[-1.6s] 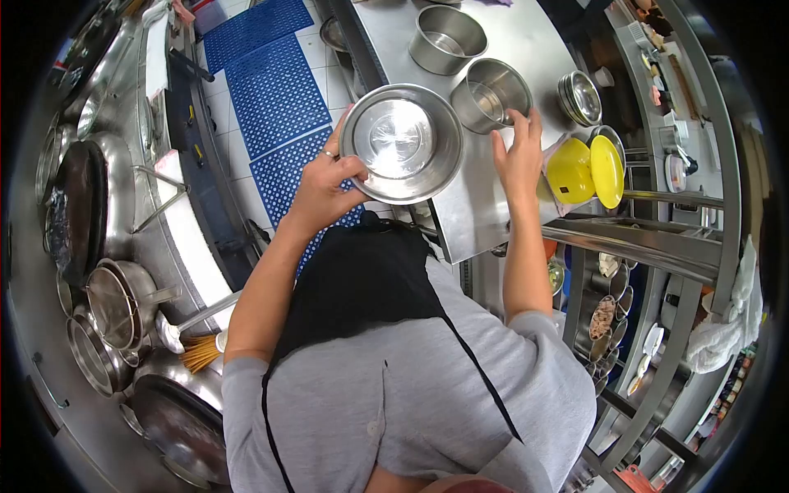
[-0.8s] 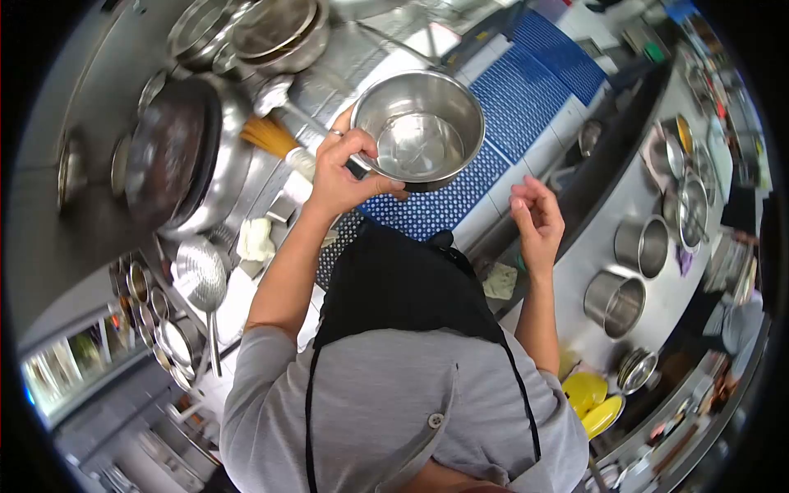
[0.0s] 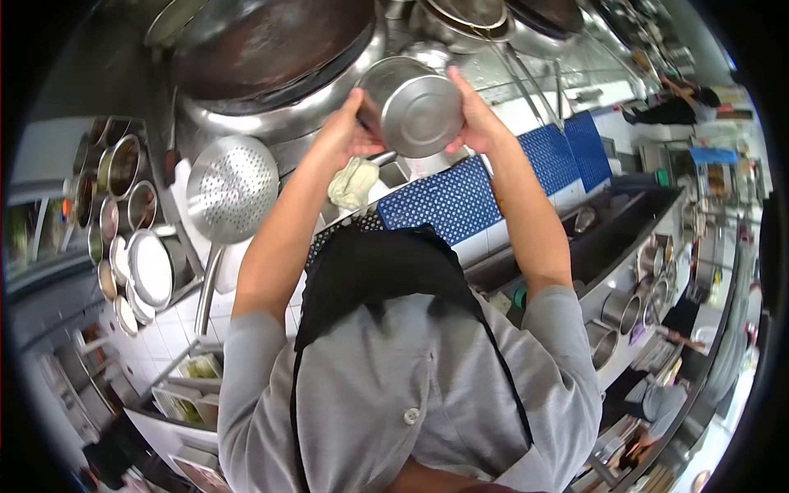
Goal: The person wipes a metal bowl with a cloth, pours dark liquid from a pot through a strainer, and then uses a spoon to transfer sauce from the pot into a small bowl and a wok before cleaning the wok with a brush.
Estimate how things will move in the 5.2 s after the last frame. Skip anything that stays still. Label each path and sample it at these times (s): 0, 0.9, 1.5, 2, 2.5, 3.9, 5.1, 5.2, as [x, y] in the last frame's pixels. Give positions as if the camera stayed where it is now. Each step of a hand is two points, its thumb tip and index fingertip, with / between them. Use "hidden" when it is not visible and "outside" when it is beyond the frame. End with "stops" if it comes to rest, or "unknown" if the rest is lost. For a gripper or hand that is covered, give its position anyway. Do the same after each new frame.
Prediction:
clean steel pot: [411, 108] [565, 259] [535, 243] [515, 236] [565, 264] [178, 145] [219, 202] [215, 207]
pale green wiping cloth: [498, 302] [498, 302] [498, 302] [496, 290] [542, 270] [183, 232] [233, 243] [235, 202]
left hand: [356, 84]/[372, 110] [546, 258]/[555, 247] [516, 252]/[523, 245] [498, 247]/[501, 238] [538, 268]/[546, 260] [159, 191]/[162, 163] [192, 224]/[191, 214] [185, 231]/[186, 221]
right hand: [452, 68]/[423, 90] [578, 283]/[572, 273] [496, 289]/[494, 295] [491, 291]/[498, 294] [538, 272]/[539, 275] [203, 219]/[184, 212] [239, 220]/[234, 222] [241, 178]/[233, 180]

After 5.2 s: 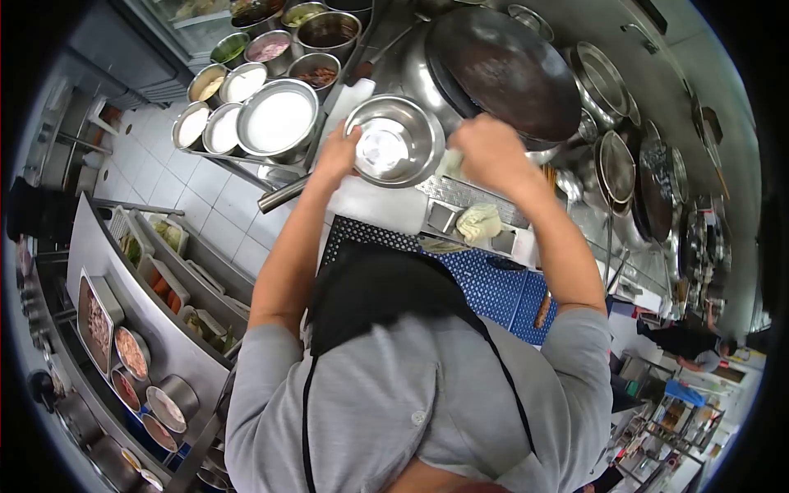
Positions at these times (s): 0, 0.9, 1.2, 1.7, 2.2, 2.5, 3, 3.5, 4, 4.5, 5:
clean steel pot: [394, 141] [421, 142] [419, 140] [433, 161] [434, 163] [424, 124] [423, 143] [434, 111] [436, 165] [418, 167] [403, 146]
pale green wiping cloth: [451, 160] [484, 109] [472, 116] [483, 125] [473, 142] [468, 151] [486, 119] [414, 141] [444, 120] [477, 148] [458, 148]
left hand: [358, 128]/[354, 122] [385, 146]/[387, 143] [395, 148]/[382, 126] [429, 132]/[408, 144] [447, 141]/[417, 130] [375, 85]/[379, 117] [386, 112]/[392, 137] [382, 114]/[395, 113] [414, 133]/[400, 151] [422, 183]/[400, 178] [377, 153]/[374, 137]
right hand: [473, 154]/[462, 148] [471, 95]/[457, 109] [456, 125]/[460, 108] [490, 132]/[461, 126] [476, 128]/[443, 139] [482, 124]/[456, 122] [495, 115]/[480, 112] [414, 165]/[415, 150] [458, 125]/[443, 125] [466, 141]/[462, 140] [442, 156]/[450, 149]

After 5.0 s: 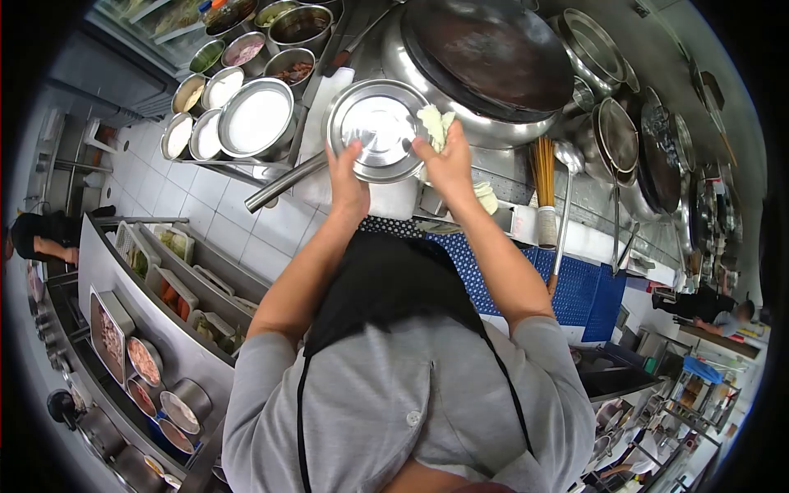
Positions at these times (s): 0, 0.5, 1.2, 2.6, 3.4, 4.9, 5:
clean steel pot: [380, 129] [399, 126] [386, 98] [394, 137] [394, 143] [508, 272] [512, 292]
pale green wiping cloth: [434, 124] [371, 156] hidden [399, 185] hidden hidden [521, 307]
left hand: [352, 140]/[351, 124] [370, 115]/[365, 96] [359, 98]/[344, 84] [366, 119]/[371, 114] [368, 118]/[379, 111] [507, 240]/[511, 233] [517, 267]/[520, 256]
right hand: [420, 136]/[429, 127] [378, 169]/[374, 163] [388, 155]/[386, 145] [380, 158]/[380, 155] [400, 151]/[395, 143] [498, 303]/[504, 300] [512, 322]/[521, 318]

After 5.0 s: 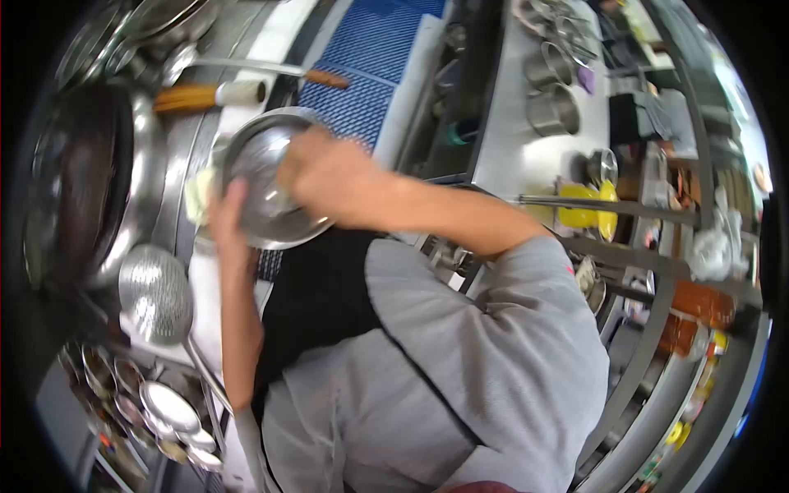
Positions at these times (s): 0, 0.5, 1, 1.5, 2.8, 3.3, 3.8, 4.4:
clean steel pot: [277, 176] [407, 168] [400, 150] [342, 129] [150, 287] stops
pale green wiping cloth: [286, 176] [405, 154] [381, 178] [314, 150] [177, 302] [168, 340] [215, 389] [219, 392]
left hand: [239, 181]/[240, 162] [391, 145]/[384, 126] [381, 127]/[378, 118] [303, 109]/[304, 101] [151, 324]/[148, 323] [167, 343]/[151, 341] [199, 393]/[202, 385] [204, 390]/[213, 386]
right hand: [307, 186]/[303, 173] [418, 175]/[410, 164] [395, 187]/[382, 182] [315, 146]/[315, 144] [144, 279]/[157, 298] [145, 330]/[166, 345] [102, 356]/[104, 346] [98, 358]/[97, 356]

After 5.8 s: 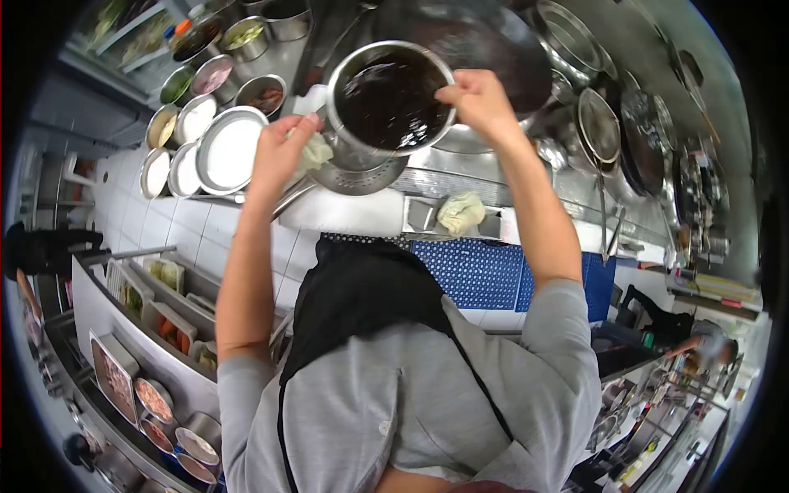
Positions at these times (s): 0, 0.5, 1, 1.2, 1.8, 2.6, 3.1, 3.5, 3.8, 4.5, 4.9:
pale green wiping cloth: [314, 149] [307, 200] [299, 201] [303, 191] [294, 199] [272, 207] [279, 203] [256, 214] [241, 217] [237, 222] [238, 225]
steel pot of dark sauce: [391, 99] [364, 165] [352, 159] [358, 148] [342, 150] [305, 153] [312, 143] [284, 150] [274, 159] [269, 166] [273, 166]
steel ladle with wooden handle: [557, 166] [557, 166] [557, 211] [563, 213] outside hidden outside [472, 122] [437, 215] [421, 228] [430, 217]
left hand: [312, 119]/[318, 131] [316, 168]/[320, 167] [304, 170]/[304, 169] [315, 157]/[315, 156] [294, 171]/[293, 173] [265, 182]/[267, 186] [271, 176]/[271, 178] [247, 182]/[248, 186] [234, 187]/[235, 189] [228, 191]/[230, 193] [231, 193]/[231, 194]
right hand: [437, 91]/[439, 101] [454, 136]/[458, 152] [552, 250]/[566, 232] [546, 243]/[558, 226] outside unknown

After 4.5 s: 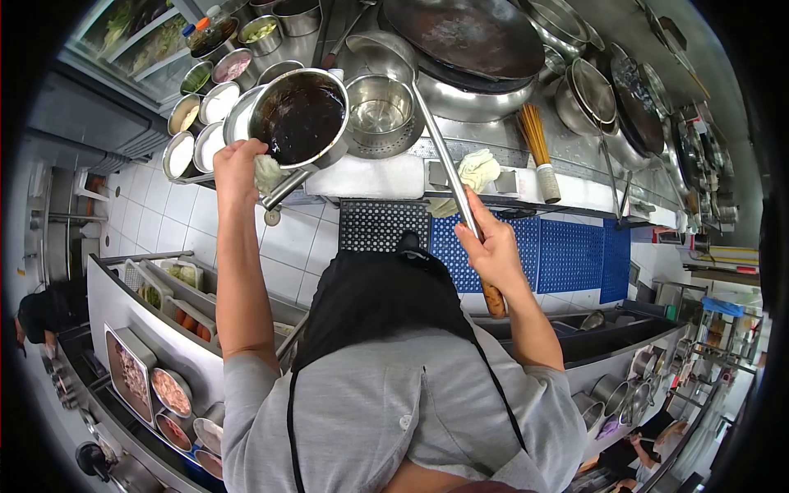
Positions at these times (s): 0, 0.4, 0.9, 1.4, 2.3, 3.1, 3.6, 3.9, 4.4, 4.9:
pale green wiping cloth: [268, 173] [270, 175] [283, 165] [307, 140] [314, 122] [364, 144] [361, 145] [362, 146] [357, 154] [395, 203]
steel pot of dark sauce: [300, 120] [302, 119] [314, 115] [338, 96] [361, 79] [377, 69] [366, 61] [362, 73] [366, 78] [369, 78]
steel ladle with wooden handle: [444, 158] [451, 144] [486, 154] [569, 174] [547, 212] stops
left hand: [260, 144]/[262, 146] [264, 144]/[263, 146] [280, 135]/[281, 138] [302, 112]/[302, 116] [307, 87]/[313, 98] [354, 129]/[354, 131] [357, 124]/[355, 132] [358, 127]/[354, 135] [349, 129]/[353, 134] [390, 207]/[399, 177]
right hand: [460, 231]/[467, 192] [472, 228]/[479, 188] [516, 203]/[485, 184] [565, 215]/[575, 197] [387, 49]/[400, 42] [387, 37]/[383, 35] [380, 61]/[381, 58] [385, 85]/[385, 81] [407, 102]/[399, 87] [408, 195]/[411, 188]

